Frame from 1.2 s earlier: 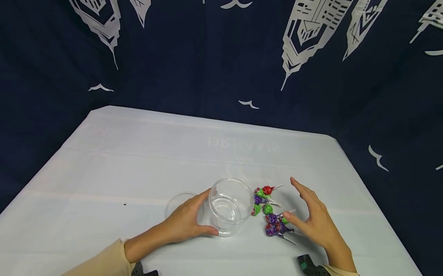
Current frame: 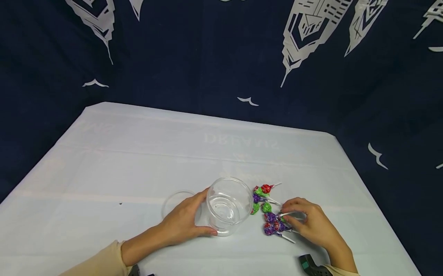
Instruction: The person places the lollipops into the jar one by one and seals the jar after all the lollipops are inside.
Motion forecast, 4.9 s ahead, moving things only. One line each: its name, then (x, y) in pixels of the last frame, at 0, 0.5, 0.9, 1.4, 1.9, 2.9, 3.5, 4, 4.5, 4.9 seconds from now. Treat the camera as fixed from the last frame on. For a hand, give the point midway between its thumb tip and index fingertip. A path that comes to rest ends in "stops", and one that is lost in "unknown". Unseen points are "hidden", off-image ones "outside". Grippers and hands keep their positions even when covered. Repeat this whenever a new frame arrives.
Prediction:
purple lollipop: (272, 218) (272, 218) (272, 217) (272, 209) (273, 202) (264, 195) (245, 199) (242, 207) (228, 216) (228, 216)
right hand: (287, 217) (287, 218) (286, 217) (288, 211) (290, 205) (283, 196) (263, 197) (258, 199) (268, 195) (276, 194)

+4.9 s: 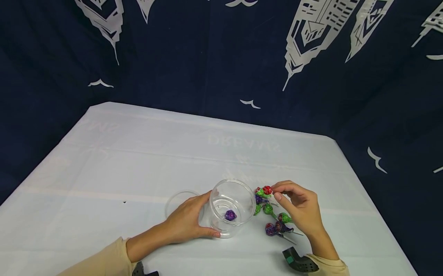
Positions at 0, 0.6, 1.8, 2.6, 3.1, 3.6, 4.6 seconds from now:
right hand: (279, 194) (283, 191) (277, 199) (276, 202) (277, 203) (279, 200) (284, 192)

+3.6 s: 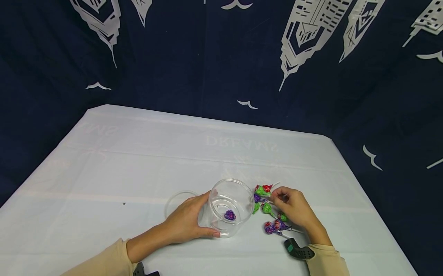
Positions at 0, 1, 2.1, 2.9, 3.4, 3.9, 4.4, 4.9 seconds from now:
green lollipop: (262, 190) (264, 184) (261, 184) (243, 207) (230, 215) stops
right hand: (277, 199) (281, 190) (280, 186) (264, 188) (270, 186) (272, 186) (278, 186) (277, 190)

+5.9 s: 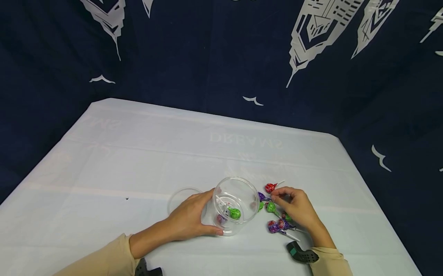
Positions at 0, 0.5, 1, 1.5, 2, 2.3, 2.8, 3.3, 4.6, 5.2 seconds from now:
purple lollipop: (262, 197) (262, 197) (262, 197) (263, 198) (263, 197) (263, 196) (264, 193) (266, 188) (271, 187) (269, 184)
right hand: (276, 197) (276, 199) (276, 200) (276, 203) (277, 202) (277, 202) (279, 199) (281, 196) (289, 189) (288, 188)

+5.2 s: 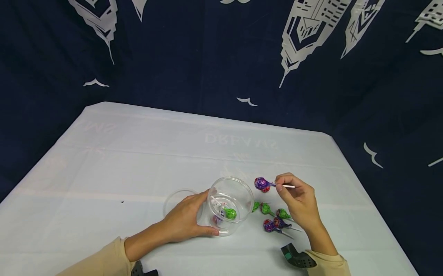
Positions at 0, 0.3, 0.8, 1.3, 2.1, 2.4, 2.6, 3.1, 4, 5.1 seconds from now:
purple lollipop: (262, 183) (256, 184) (246, 189) (224, 204) stops
right hand: (281, 186) (274, 186) (263, 187) (261, 187) (278, 177) (281, 177) (281, 178) (281, 179) (277, 183) (278, 187)

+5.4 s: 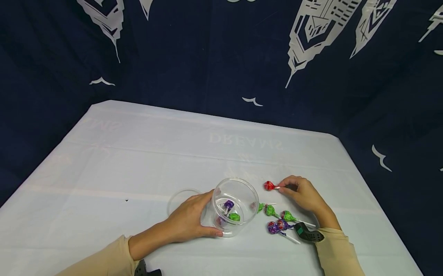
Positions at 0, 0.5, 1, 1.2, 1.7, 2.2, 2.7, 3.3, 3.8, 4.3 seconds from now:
red lollipop: (270, 186) (271, 183) (272, 179) (272, 179) (272, 177) (269, 178) (267, 180) (255, 187) (231, 211) (231, 211)
right hand: (283, 189) (283, 186) (285, 183) (286, 182) (285, 180) (285, 179) (284, 181) (272, 186) stops

